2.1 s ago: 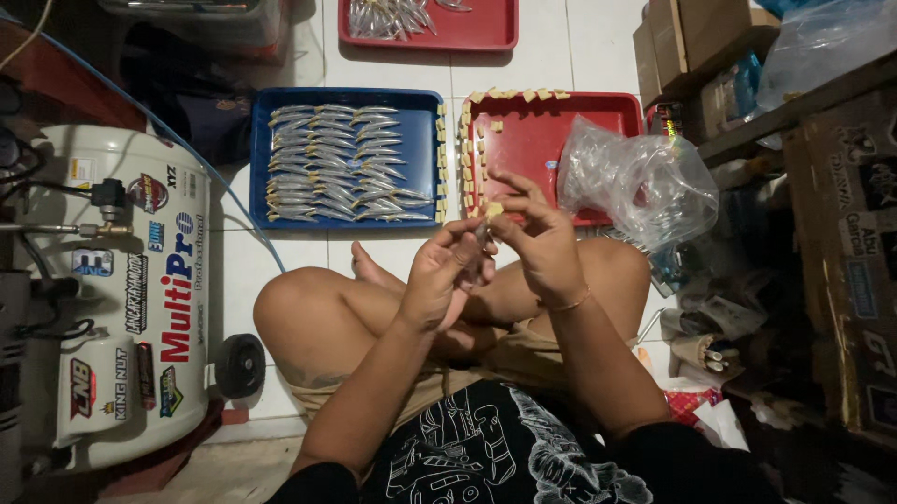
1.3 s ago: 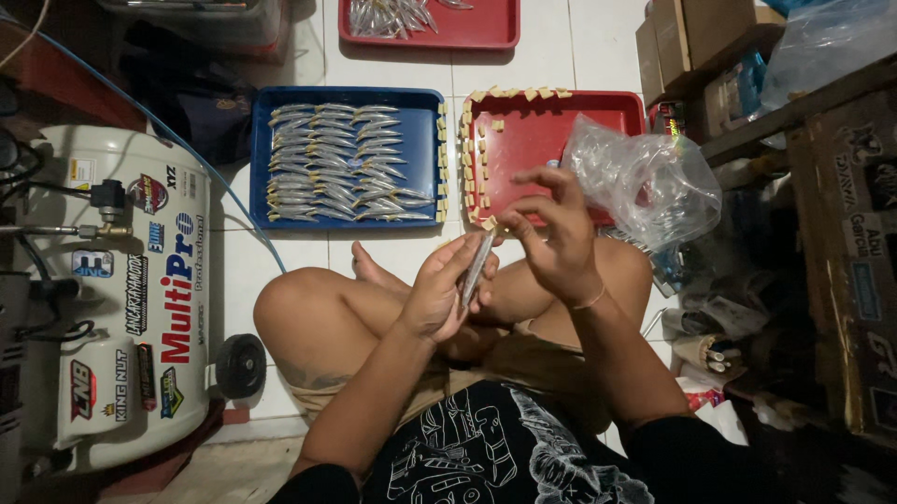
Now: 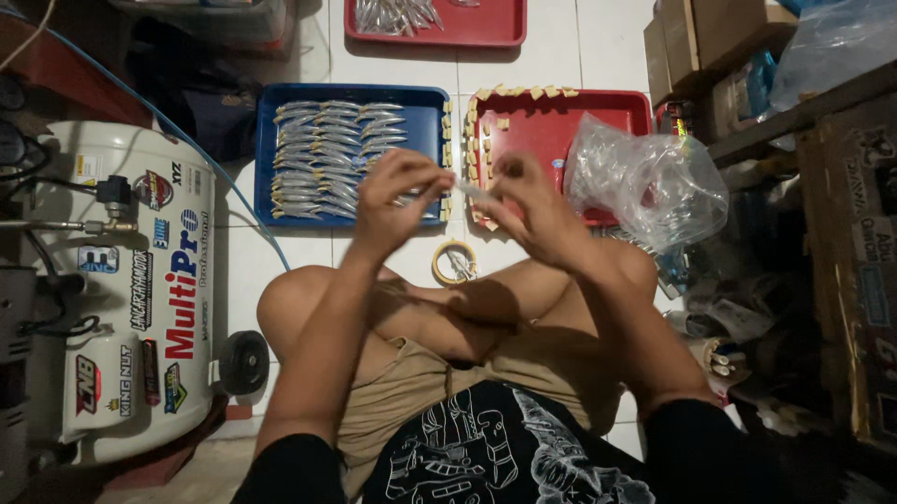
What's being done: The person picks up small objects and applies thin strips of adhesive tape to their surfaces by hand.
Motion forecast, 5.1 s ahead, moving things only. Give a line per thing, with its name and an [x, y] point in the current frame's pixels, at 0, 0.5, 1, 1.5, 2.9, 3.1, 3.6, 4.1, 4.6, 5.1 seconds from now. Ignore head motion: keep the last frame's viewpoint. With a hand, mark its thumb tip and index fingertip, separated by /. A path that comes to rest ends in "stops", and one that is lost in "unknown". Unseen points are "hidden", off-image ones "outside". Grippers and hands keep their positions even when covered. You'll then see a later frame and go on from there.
silver fishing lure: [462, 188] [408, 187] [412, 197] [415, 198] hidden hidden [403, 203] stops
silver fishing lure: hidden hidden hidden hidden hidden hidden [447, 223] [477, 264] [474, 251] [481, 255]
piece of yellow masking tape: [508, 222] [508, 222] [508, 222] [508, 222] [508, 222] [508, 222] [508, 222] [508, 222] [519, 224] [549, 231]
left hand: [449, 183]/[445, 181] [394, 182]/[393, 182] [405, 202]/[398, 199] [412, 197]/[409, 198] [442, 202]/[444, 197] [482, 188]/[484, 181] [427, 204]/[456, 203] [462, 253]/[494, 257] [458, 245]/[487, 242] [471, 237]/[494, 237]
right hand: [482, 210]/[497, 206] [538, 173]/[539, 162] [524, 172]/[535, 160] [518, 185]/[520, 176] [669, 193]/[666, 201] [663, 197]/[643, 196] [523, 205]/[522, 188] [513, 227]/[506, 211] [516, 239]/[504, 227] [545, 236]/[558, 214]

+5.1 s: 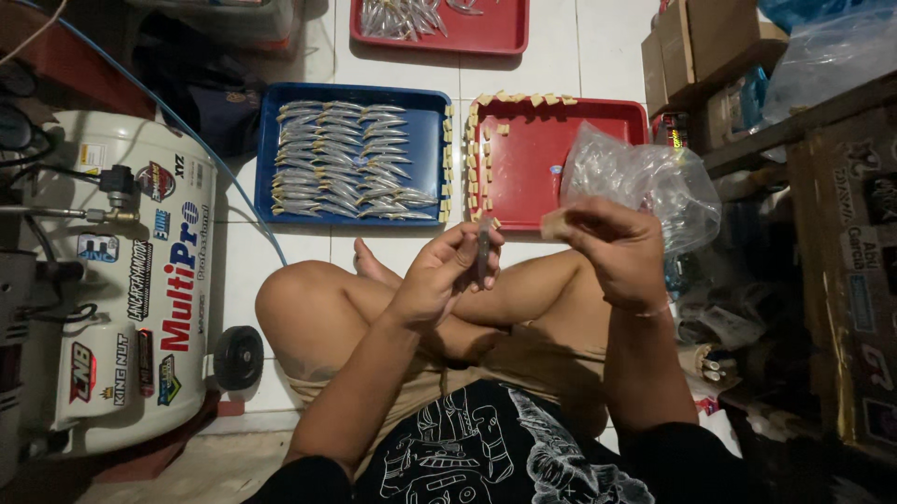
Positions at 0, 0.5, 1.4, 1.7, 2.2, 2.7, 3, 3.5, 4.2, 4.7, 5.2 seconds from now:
silver fishing lure: [482, 252] [487, 277] [482, 278] [475, 260] [465, 246] [466, 244] [468, 245] [458, 241] [469, 246] [468, 245] [472, 236]
piece of yellow masking tape: [552, 224] [493, 228] [508, 235] [499, 228] [487, 212] [487, 212] [485, 210] [482, 210] [491, 220] [495, 218] [496, 210]
left hand: [473, 234]/[495, 235] [485, 247]/[507, 257] [481, 248]/[503, 257] [475, 235]/[487, 234] [472, 236]/[477, 224] [471, 233]/[477, 223] [478, 239]/[477, 229] [484, 241]/[476, 225] [489, 251]/[484, 230] [482, 246]/[483, 230] [499, 234]/[489, 214]
right hand: [546, 235]/[558, 213] [499, 223]/[500, 214] [494, 245]/[503, 225] [515, 247]/[519, 173] [502, 226]/[499, 228] [502, 230]/[494, 231] [505, 215]/[510, 209] [495, 228]/[499, 231] [505, 247]/[499, 243] [519, 211]/[521, 198] [515, 198]/[526, 181]

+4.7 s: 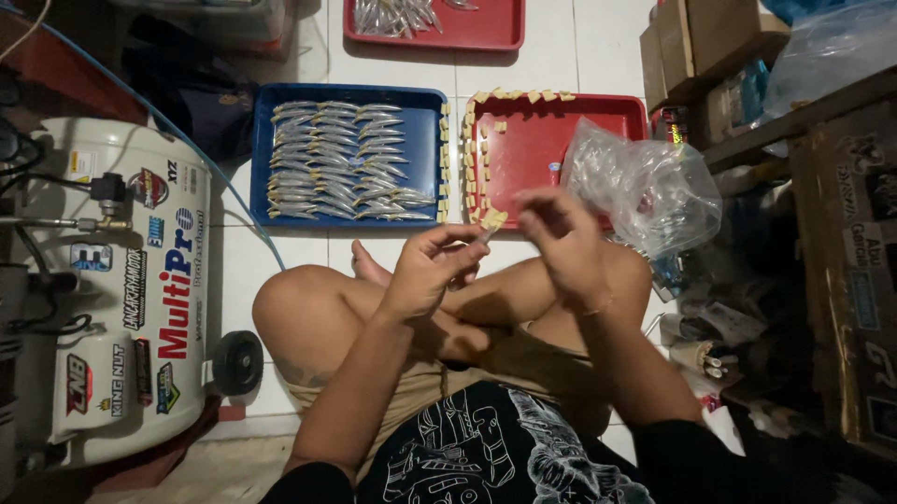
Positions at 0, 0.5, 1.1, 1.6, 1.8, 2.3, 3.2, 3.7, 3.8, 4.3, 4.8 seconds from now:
silver fishing lure: [467, 248] [470, 239] [473, 237] [472, 237] [470, 241] [470, 243] [473, 261] [483, 263] [486, 259] [477, 231] [419, 170]
piece of yellow masking tape: [493, 220] [494, 213] [499, 217] [504, 214] [496, 212] [493, 211] [498, 221] [492, 225] [487, 217] [454, 195] hidden
left hand: [481, 248]/[481, 232] [497, 237]/[487, 216] [494, 235]/[486, 215] [496, 241]/[492, 214] [481, 239]/[483, 218] [477, 238]/[479, 217] [470, 232]/[496, 232] [478, 238]/[499, 236] [480, 236]/[494, 227] [469, 214]/[475, 204] [407, 170]/[408, 166]
right hand: [518, 213]/[520, 199] [513, 200]/[524, 182] [507, 211]/[506, 207] [505, 222]/[504, 221] [506, 216]/[506, 208] [515, 197]/[541, 142] [503, 207]/[501, 154] [500, 208]/[524, 175] [532, 192]/[552, 161] [484, 243]/[478, 235] [469, 198]/[467, 199]

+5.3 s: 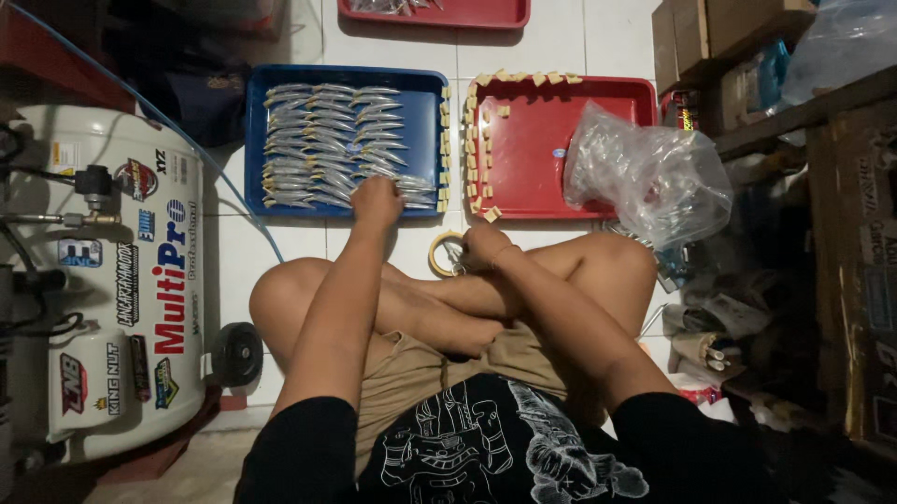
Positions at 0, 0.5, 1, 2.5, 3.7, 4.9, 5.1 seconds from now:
silver fishing lure: hidden hidden hidden [428, 235] [483, 301] [474, 292] [473, 294]
piece of yellow masking tape: [492, 214] [492, 214] [492, 214] [490, 210] [557, 252] [487, 240] [487, 243]
left hand: [401, 196]/[396, 196] [395, 158]/[401, 181] [403, 158]/[401, 174] [439, 245]/[431, 213] [481, 302]/[507, 282] [474, 261]/[497, 267] [476, 261]/[499, 271]
right hand: [461, 257]/[464, 252] [661, 158]/[670, 156] [613, 187]/[637, 175] [487, 217]/[491, 199] [548, 255]/[554, 237] [489, 246]/[491, 235] [483, 250]/[485, 239]

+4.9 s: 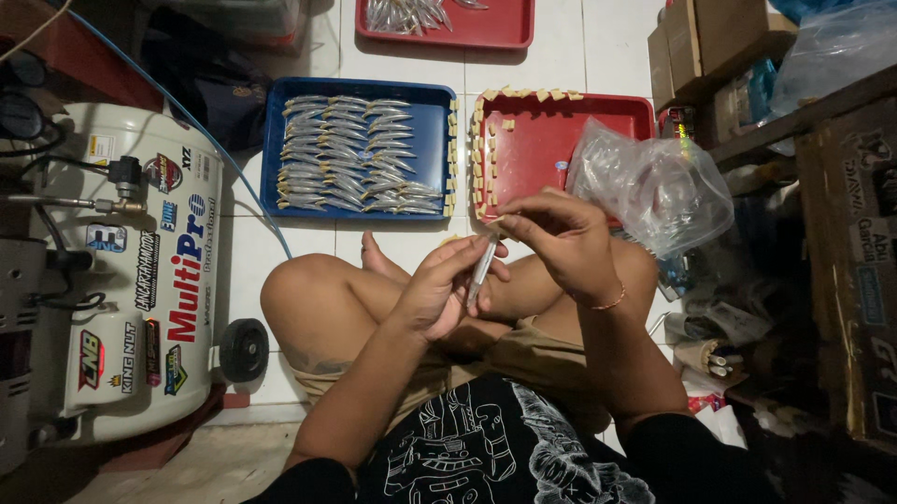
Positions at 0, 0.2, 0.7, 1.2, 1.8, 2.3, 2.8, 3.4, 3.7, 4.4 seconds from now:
silver fishing lure: [481, 270] [479, 271] [478, 271] [469, 263] [460, 245] stops
left hand: [481, 240]/[502, 248] [482, 239]/[505, 250] [481, 239]/[503, 252] [471, 233]/[485, 237] [471, 232]/[474, 222] [467, 231]/[471, 221] [471, 234]/[473, 223] [484, 242]/[479, 226] [484, 237]/[482, 224] [487, 237]/[483, 219]
right hand: [496, 220]/[498, 208] [490, 223]/[492, 211] [487, 225]/[491, 211] [497, 226]/[503, 186] [496, 224]/[496, 227] [490, 222]/[488, 223] [495, 219]/[492, 223] [490, 210]/[483, 218] [529, 185]/[526, 175] [481, 228]/[498, 224]

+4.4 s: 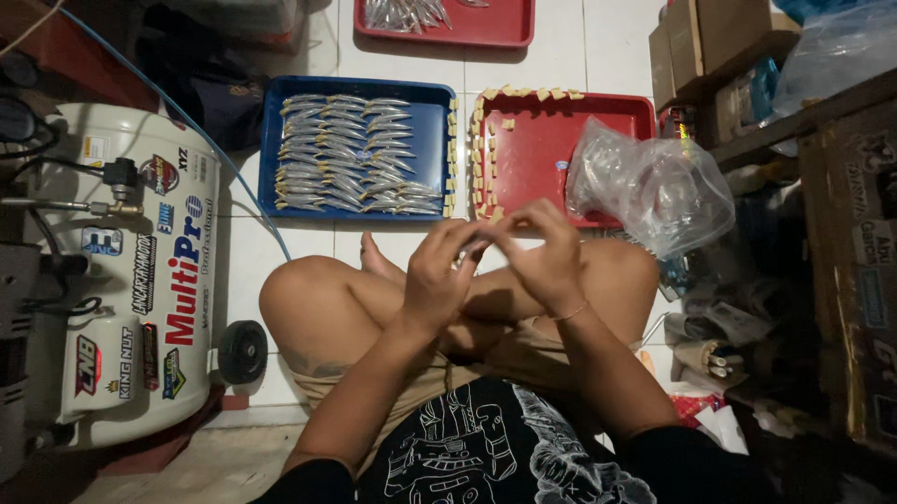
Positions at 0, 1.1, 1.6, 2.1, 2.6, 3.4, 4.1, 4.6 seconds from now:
silver fishing lure: [467, 246] [475, 238] [473, 237] [473, 242] [478, 264] [473, 260] [478, 238] [485, 235]
piece of yellow masking tape: [489, 224] [496, 216] [499, 214] [497, 210] [494, 224] [490, 222] [469, 216] [466, 217]
left hand: [489, 240]/[486, 223] [492, 240]/[487, 218] [491, 238]/[492, 221] [479, 232]/[484, 215] [479, 234]/[495, 239] [474, 229]/[495, 229] [476, 222]/[485, 210] [441, 200]/[451, 176]
right hand: [483, 231]/[501, 228] [501, 218]/[500, 219] [515, 204]/[504, 194] [499, 219]/[498, 201] [495, 226]/[503, 220] [495, 215]/[496, 214] [484, 258]/[475, 255] [490, 249]/[482, 242]

